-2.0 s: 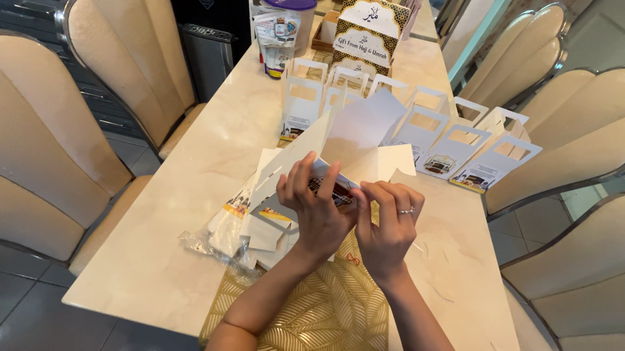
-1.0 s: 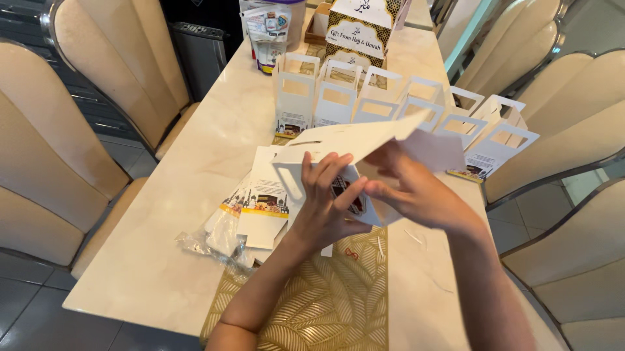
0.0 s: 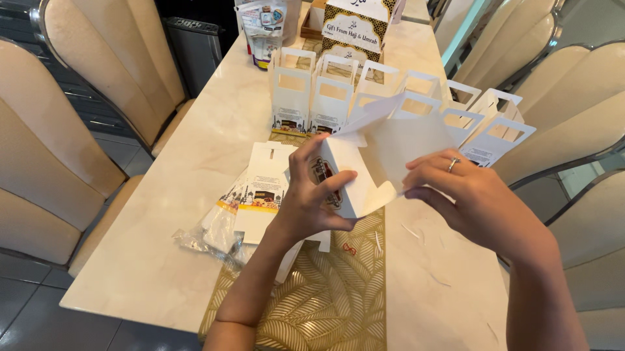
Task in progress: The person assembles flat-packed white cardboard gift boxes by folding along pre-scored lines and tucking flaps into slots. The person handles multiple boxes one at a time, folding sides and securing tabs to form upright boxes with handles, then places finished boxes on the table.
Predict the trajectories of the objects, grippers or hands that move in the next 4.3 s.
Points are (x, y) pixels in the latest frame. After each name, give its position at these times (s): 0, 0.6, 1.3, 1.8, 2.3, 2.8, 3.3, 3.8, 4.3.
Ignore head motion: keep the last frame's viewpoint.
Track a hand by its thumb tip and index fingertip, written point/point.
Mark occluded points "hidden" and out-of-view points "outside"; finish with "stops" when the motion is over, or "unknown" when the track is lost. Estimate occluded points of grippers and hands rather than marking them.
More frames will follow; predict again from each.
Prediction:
white cardboard gift box with handles: (369, 166) (367, 177) (371, 176) (369, 181) (369, 184) (368, 209) (333, 219) (354, 212) (343, 220)
left hand: (355, 219)/(352, 173) (364, 234)/(357, 194) (363, 246)/(350, 196) (367, 243)/(366, 197) (363, 229)/(366, 187) (334, 228)/(350, 176) (317, 181)/(357, 180) (312, 171)/(350, 169) (320, 176)/(353, 172)
right hand: (414, 198)/(410, 187) (388, 192)/(398, 181) (384, 193)/(385, 178) (388, 188)/(391, 186) (368, 242)/(380, 164) (541, 162)/(541, 151) (405, 207)/(413, 170) (423, 200)/(440, 169) (397, 204)/(409, 185)

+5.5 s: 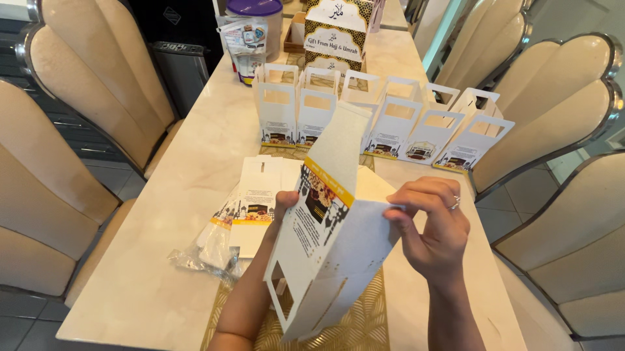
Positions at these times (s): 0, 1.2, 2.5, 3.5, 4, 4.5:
white cardboard gift box with handles: (330, 234) (371, 212) (365, 205) (374, 215) (371, 199) (368, 195)
left hand: (295, 192)/(326, 181) (336, 260)/(342, 202) (343, 259)/(341, 204) (348, 263)/(345, 207) (348, 254)/(357, 213) (349, 251)/(356, 214)
right hand: (384, 207)/(399, 204) (409, 232)/(401, 198) (387, 210)/(383, 203) (401, 225)/(400, 196) (417, 234)/(418, 222) (404, 217)/(413, 185)

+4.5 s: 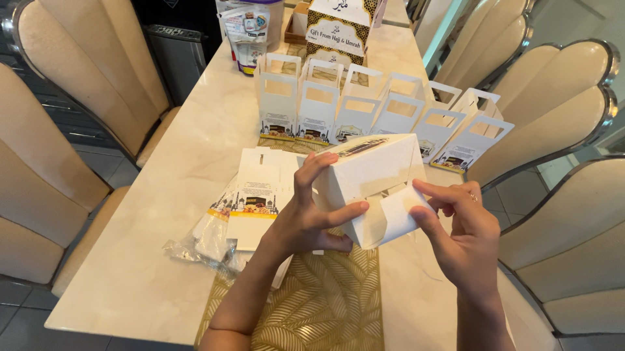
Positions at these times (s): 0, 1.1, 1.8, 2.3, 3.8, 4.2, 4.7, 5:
white cardboard gift box with handles: (373, 190) (383, 246) (391, 219) (390, 219) (392, 221) (393, 221) (394, 223) (367, 270)
left hand: (350, 246)/(361, 208) (377, 235)/(356, 167) (379, 259)/(358, 173) (374, 264)/(359, 174) (373, 270)/(358, 176) (370, 270)/(354, 174) (371, 267)/(382, 203) (372, 223)/(373, 212)
right hand: (408, 213)/(419, 181) (425, 223)/(430, 214) (394, 238)/(398, 237) (410, 237)/(418, 243) (419, 248)/(428, 244) (438, 244)/(444, 243) (429, 218)/(425, 214) (398, 208)/(400, 207)

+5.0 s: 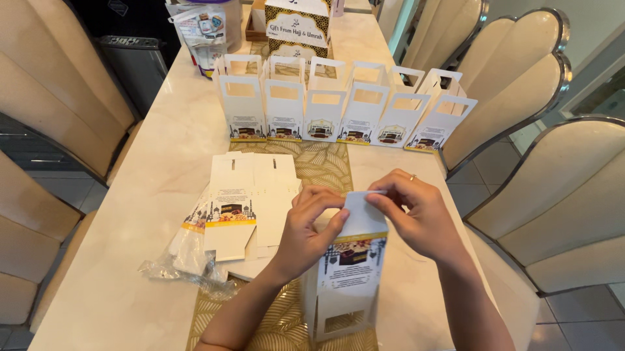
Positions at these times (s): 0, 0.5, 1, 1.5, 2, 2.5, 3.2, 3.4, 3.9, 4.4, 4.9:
white cardboard gift box with handles: (347, 263) (330, 266) (324, 266) (323, 251) (329, 245) (329, 247) (347, 234) (361, 201) (364, 188) (359, 185) (352, 183)
left hand: (347, 216)/(347, 205) (340, 221)/(342, 202) (337, 223)/(342, 202) (337, 225)/(344, 198) (329, 212)/(327, 204) (314, 195)/(315, 183) (355, 230)/(335, 166) (354, 253)/(318, 153) (353, 245)/(325, 178) (356, 240)/(330, 186) (357, 231)/(331, 191)
right hand: (371, 198)/(373, 196) (348, 203)/(350, 194) (343, 212)/(347, 198) (350, 203)/(350, 201) (425, 178)/(425, 180) (375, 234)/(373, 233) (393, 217)/(389, 219) (416, 208)/(410, 206) (413, 196)/(412, 210) (399, 201)/(409, 184) (395, 197)/(403, 212)

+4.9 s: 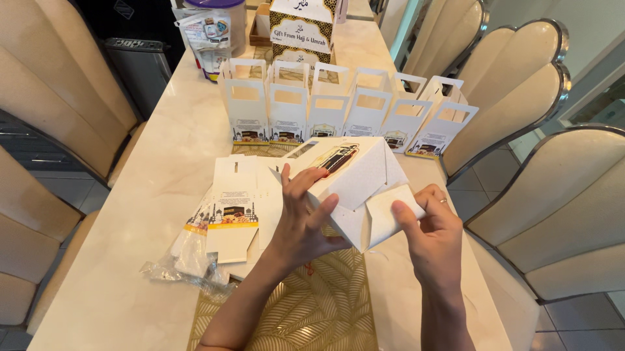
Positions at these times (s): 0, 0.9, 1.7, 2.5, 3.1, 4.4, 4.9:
white cardboard gift box with handles: (353, 190) (350, 186) (358, 214) (337, 207) (316, 181) (337, 160) (187, 114)
left hand: (358, 238)/(333, 199) (360, 242)/(345, 209) (353, 261)/(343, 184) (279, 177)/(323, 181) (262, 218)/(260, 171) (354, 194)/(302, 170) (225, 145)/(155, 146)
right hand: (396, 205)/(404, 219) (384, 199)/(405, 192) (369, 232)/(369, 228) (358, 257)/(376, 184) (352, 218)/(338, 166) (347, 193)/(356, 170) (272, 166)/(272, 144)

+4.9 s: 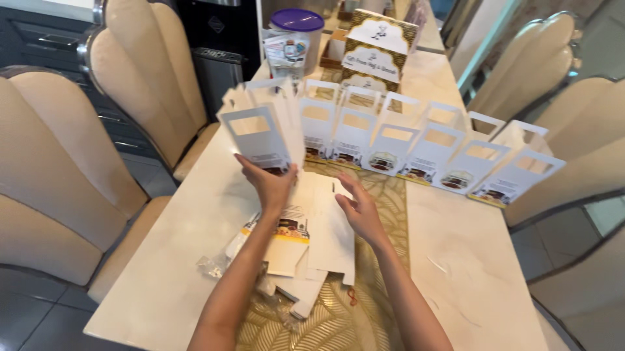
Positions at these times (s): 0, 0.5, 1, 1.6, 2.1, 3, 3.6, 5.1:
white cardboard gift box with handles: (266, 132) (264, 120) (272, 124) (280, 123) stops
flat-packed white cardboard gift box: (312, 226) (312, 226) (300, 228) (304, 216) (372, 208) (437, 237) (408, 267) (458, 230)
left hand: (294, 166)/(233, 157) (283, 152)/(234, 133) (277, 150)/(242, 137) (270, 187)/(269, 171) (334, 190)/(353, 187) (403, 244)/(416, 222) (368, 254)/(392, 243) (407, 271)/(414, 210)
right hand: (336, 195)/(340, 173) (310, 200)/(306, 193) (315, 206)/(313, 199) (340, 205)/(345, 192) (374, 219)/(381, 201) (443, 252)/(444, 252) (402, 292)/(400, 263) (435, 281)/(443, 272)

